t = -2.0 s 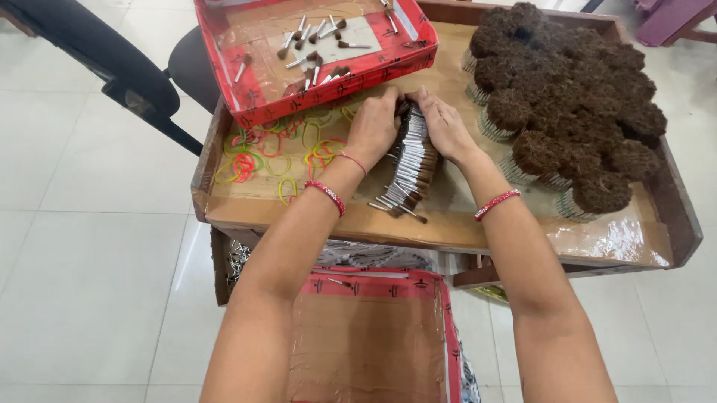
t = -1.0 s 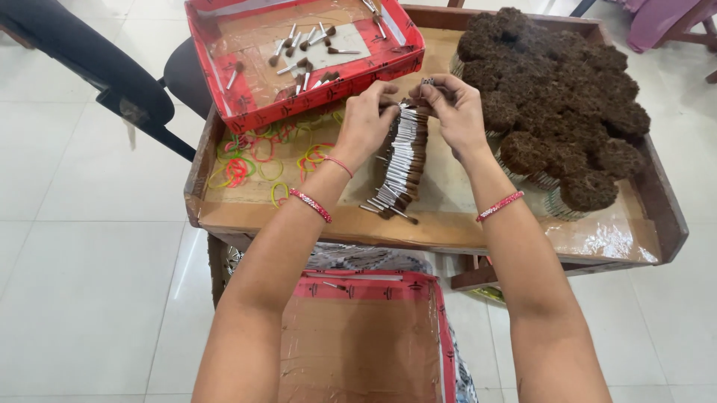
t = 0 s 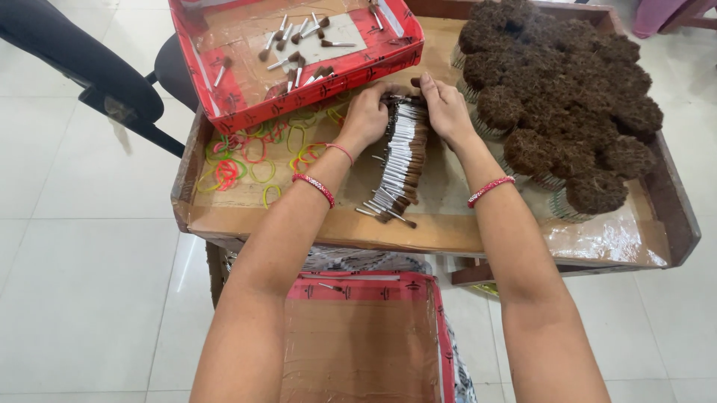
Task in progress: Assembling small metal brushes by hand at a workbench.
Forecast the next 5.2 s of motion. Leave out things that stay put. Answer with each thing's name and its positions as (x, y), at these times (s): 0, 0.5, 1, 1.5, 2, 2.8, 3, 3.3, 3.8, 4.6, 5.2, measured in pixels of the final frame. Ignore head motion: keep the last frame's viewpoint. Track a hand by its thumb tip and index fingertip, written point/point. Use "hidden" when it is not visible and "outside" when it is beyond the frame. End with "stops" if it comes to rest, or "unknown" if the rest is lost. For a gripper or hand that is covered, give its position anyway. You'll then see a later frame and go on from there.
left hand: (380, 104)/(396, 86) (382, 108)/(400, 79) (379, 109)/(392, 78) (387, 100)/(396, 80) (394, 94)/(394, 90) (391, 93)/(393, 89) (390, 88)/(391, 73) (385, 102)/(395, 84) (385, 104)/(390, 92) (374, 100)/(378, 91) (374, 105)/(376, 94)
right hand: (425, 75)/(417, 84) (432, 73)/(409, 79) (413, 100)/(409, 90) (414, 96)/(414, 89) (414, 93)/(416, 88) (416, 88)/(413, 83) (428, 76)/(415, 80) (423, 82)/(416, 80) (417, 79)/(412, 79) (422, 85)/(412, 89) (404, 97)/(400, 89)

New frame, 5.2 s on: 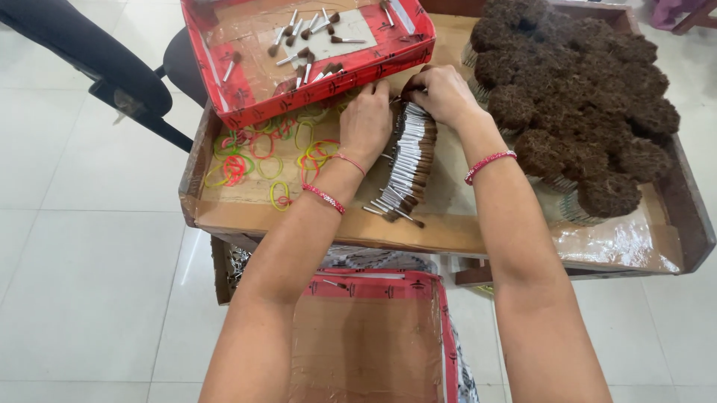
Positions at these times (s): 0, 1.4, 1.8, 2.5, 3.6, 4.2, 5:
row of small metal brushes: (410, 157) (405, 152) (403, 151) (402, 142) (405, 131) (407, 149) (404, 144)
left hand: (381, 104)/(383, 93) (379, 98)/(393, 65) (392, 92)/(406, 65) (355, 147)/(365, 129) (328, 165)/(354, 148) (388, 104)/(422, 114) (384, 108)/(414, 103)
right hand: (412, 96)/(408, 88) (444, 89)/(433, 79) (427, 72)/(410, 67) (479, 162)/(448, 141) (362, 195)/(388, 142) (441, 151)/(436, 135) (445, 139)/(411, 126)

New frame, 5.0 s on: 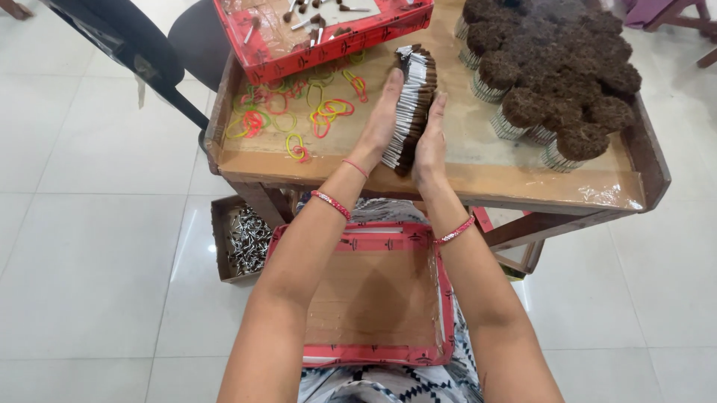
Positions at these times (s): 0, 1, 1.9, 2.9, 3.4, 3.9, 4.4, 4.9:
row of small metal brushes: (409, 109) (419, 109) (419, 109) (417, 91) (413, 91) (441, 127) stops
handful of small metal brushes: hidden hidden hidden hidden hidden (423, 135) (389, 265) (385, 272)
empty red-edged cardboard tray: (358, 296) (362, 289) (371, 286) (371, 286) (365, 280) (373, 286) (376, 274) (376, 274)
left hand: (393, 72)/(418, 73) (343, 259)/(348, 245) (403, 133)/(419, 112) (305, 265)/(310, 255) (287, 277)/(264, 252) (288, 290)/(276, 261) (397, 297)/(408, 240) (399, 296)/(406, 250)
right hand: (446, 100)/(415, 94) (402, 266)/(403, 247) (431, 206)/(434, 184) (410, 137)/(407, 119) (405, 148)/(406, 128) (411, 142)/(408, 130) (382, 259)/(371, 252) (377, 260)/(367, 259)

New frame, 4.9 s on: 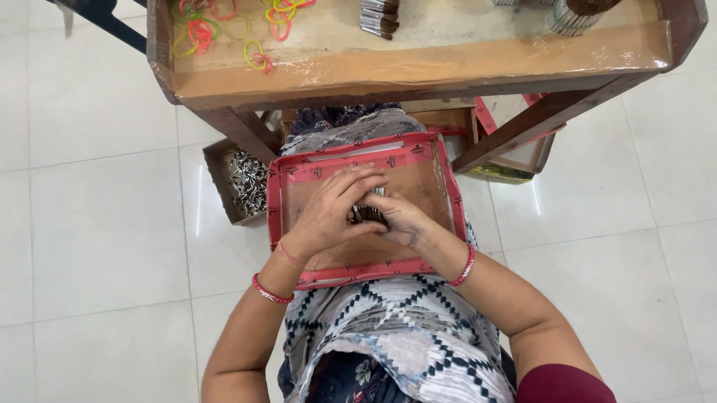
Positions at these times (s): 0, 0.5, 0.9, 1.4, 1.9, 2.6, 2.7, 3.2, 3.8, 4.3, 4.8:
handful of small metal brushes: (367, 205) (364, 208) (365, 182) (359, 188) (368, 191) (367, 188) (367, 193) (371, 191) (381, 192) (382, 188) (381, 185)
left hand: (381, 227)/(382, 177) (374, 223)/(384, 184) (322, 166)/(341, 149) (320, 156)/(341, 140) (372, 171)/(370, 143) (363, 163)/(366, 139) (353, 157)/(352, 134) (358, 163)/(356, 140) (372, 172)/(373, 151) (377, 166)/(379, 144) (381, 162)/(383, 142)
right hand: (360, 194)/(351, 195) (357, 198)/(351, 191) (392, 157)/(355, 164) (374, 166)/(355, 160) (374, 168)/(350, 159) (371, 160)/(353, 145) (368, 163)/(353, 155) (374, 169)/(354, 167) (376, 169)/(363, 150) (372, 163)/(354, 161) (375, 160)/(355, 157)

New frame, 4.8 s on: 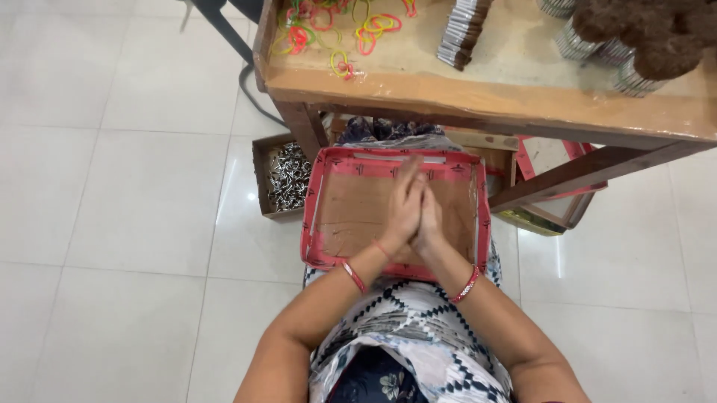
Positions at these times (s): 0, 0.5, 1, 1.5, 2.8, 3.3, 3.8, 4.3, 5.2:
handful of small metal brushes: (419, 207) (411, 214) (415, 212) (417, 208) (420, 199) (417, 195) (415, 196) (414, 200) (403, 207)
left hand: (424, 185)/(428, 168) (418, 183)/(420, 165) (424, 177)/(425, 158) (426, 177)/(425, 157) (417, 157)/(425, 145) (405, 212)/(404, 204) (405, 213)/(402, 207) (402, 213)/(403, 207) (397, 194)/(401, 183)
right hand: (417, 183)/(396, 179) (425, 187)/(409, 176) (432, 186)/(418, 175) (434, 187)/(416, 181) (435, 182)/(418, 171) (435, 179)/(418, 165) (431, 178)/(411, 174) (429, 179)/(412, 179) (414, 187)/(394, 187)

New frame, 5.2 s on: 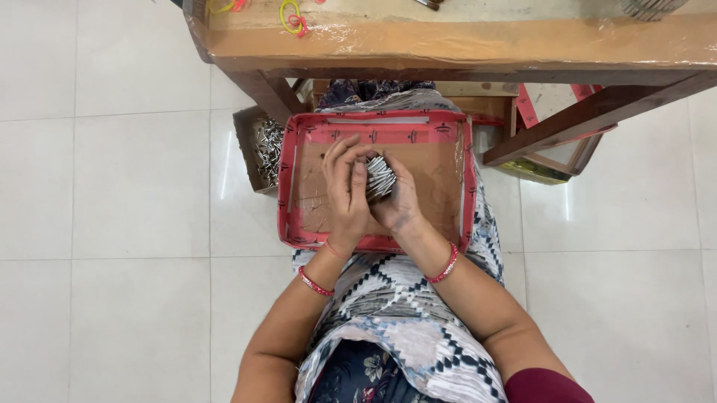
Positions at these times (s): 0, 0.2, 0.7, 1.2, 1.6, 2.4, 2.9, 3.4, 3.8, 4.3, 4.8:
single small metal brush: (324, 159) (324, 159) (324, 159) (324, 159) (324, 159) (324, 159) (333, 158) (374, 158) hidden hidden hidden
left hand: (365, 167)/(371, 153) (345, 156)/(355, 141) (377, 193)/(370, 185) (340, 168)/(342, 160) (326, 159)/(339, 138) (355, 158)/(354, 137) (321, 164)/(329, 153) (380, 174)/(376, 156) (349, 149)/(356, 130) (392, 157)/(390, 132) (391, 144)/(391, 117)
right hand: (392, 152)/(369, 154) (385, 151)/(369, 155) (402, 149)/(372, 152) (392, 153)/(373, 156) (392, 155)/(367, 158) (385, 160)/(365, 160) (402, 155)/(385, 151) (408, 153)/(395, 151) (417, 154)/(384, 152) (399, 161)/(374, 149) (403, 153)/(385, 142)

